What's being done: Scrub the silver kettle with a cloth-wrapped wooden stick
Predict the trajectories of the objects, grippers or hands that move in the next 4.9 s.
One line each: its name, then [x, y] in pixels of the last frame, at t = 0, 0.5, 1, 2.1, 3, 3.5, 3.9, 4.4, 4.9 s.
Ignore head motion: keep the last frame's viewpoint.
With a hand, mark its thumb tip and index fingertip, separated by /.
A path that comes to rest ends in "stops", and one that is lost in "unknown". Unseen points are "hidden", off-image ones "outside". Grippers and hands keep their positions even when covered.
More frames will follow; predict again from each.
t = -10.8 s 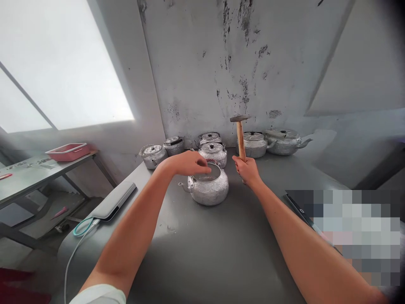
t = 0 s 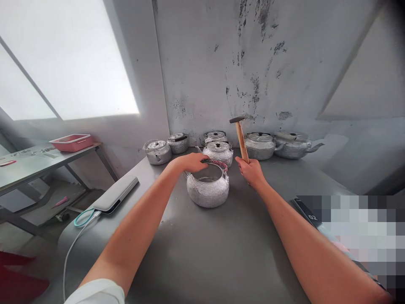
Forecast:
lidless silver kettle with cord-wrapped handle: [208, 187] [211, 190] [208, 177] [222, 171] [219, 181] [223, 185] stops
wooden-handled hammer: hidden hidden [256, 146] [262, 158] [257, 163] [262, 162] stops
left hand: [210, 168]/[210, 164] [208, 175]/[212, 175] [205, 165]/[207, 166] [213, 190]/[218, 154] [203, 192]/[217, 163] [210, 199]/[216, 162] [210, 203]/[214, 165] [216, 203]/[219, 158] [214, 204]/[218, 161]

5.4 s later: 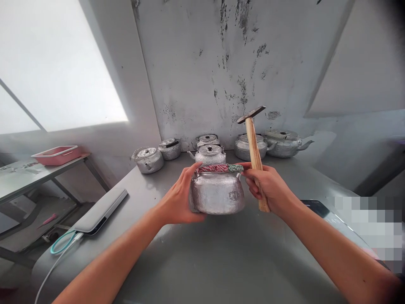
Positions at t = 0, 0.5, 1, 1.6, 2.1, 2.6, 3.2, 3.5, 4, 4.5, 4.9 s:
wooden-handled hammer: [256, 160] [260, 158] [259, 162] [256, 165] [252, 167] [252, 167] [249, 170] [250, 169] [256, 166] stops
left hand: [203, 214]/[200, 163] [197, 209]/[208, 169] [202, 207]/[215, 176] [202, 210]/[209, 172] [203, 211]/[207, 171] [205, 209]/[205, 170] [206, 211]/[210, 169] [202, 210]/[211, 171] [205, 215]/[211, 171] [199, 210]/[209, 169] [203, 210]/[213, 175]
right hand: [242, 173]/[238, 167] [241, 164]/[241, 166] [239, 167]/[239, 166] [239, 170]/[237, 167] [237, 170]/[235, 174] [237, 169]/[234, 174] [233, 172]/[230, 174] [242, 160]/[231, 172] [241, 166]/[238, 172] [239, 169]/[238, 173] [239, 168]/[236, 171]

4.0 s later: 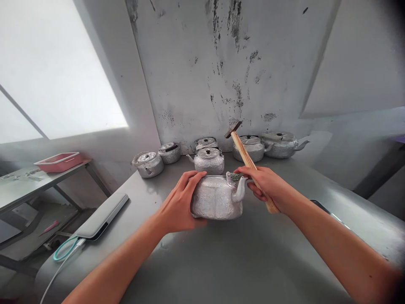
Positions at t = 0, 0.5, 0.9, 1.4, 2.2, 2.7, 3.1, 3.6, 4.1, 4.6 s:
lidless silver kettle with cord-wrapped handle: [216, 198] [213, 194] [213, 195] [217, 199] [216, 200] [218, 203] [222, 205] [222, 203] [222, 202] [210, 203]
wooden-handled hammer: [252, 168] [251, 169] [250, 170] [251, 168] [250, 170] [250, 172] [252, 172] [254, 169] [264, 159] [262, 159]
left hand: [203, 217]/[207, 174] [198, 213]/[206, 173] [202, 213]/[210, 178] [202, 218]/[208, 176] [206, 215]/[209, 177] [212, 222]/[211, 177] [209, 214]/[210, 178] [210, 216]/[206, 173] [209, 214]/[210, 184] [208, 214]/[204, 199]
right hand: [238, 168]/[235, 174] [236, 171]/[235, 176] [235, 171]/[233, 174] [237, 169]/[235, 173] [235, 171]/[234, 178] [235, 174]/[234, 178] [236, 174]/[235, 176] [239, 174]/[236, 172] [248, 163]/[244, 162] [246, 166]/[245, 165]

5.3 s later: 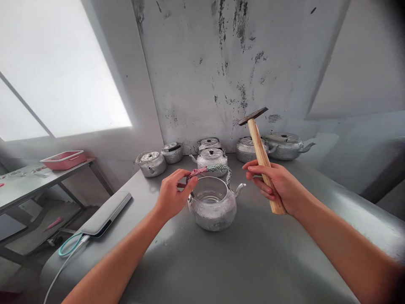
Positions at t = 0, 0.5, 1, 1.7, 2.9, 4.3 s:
lidless silver kettle with cord-wrapped handle: [213, 205] [218, 209] [218, 211] [199, 216] [201, 206] [205, 190]
wooden-handled hammer: [264, 161] [262, 163] [262, 164] [262, 165] [254, 163] [241, 240]
left hand: [196, 178]/[196, 179] [215, 216]/[211, 210] [191, 208]/[202, 205] [193, 182]/[194, 173] [192, 223]/[201, 181] [216, 195]/[215, 171]
right hand: [248, 169]/[246, 169] [246, 169]/[245, 169] [247, 170]/[245, 170] [247, 170]/[244, 171] [246, 167]/[242, 176] [259, 261]/[257, 274]

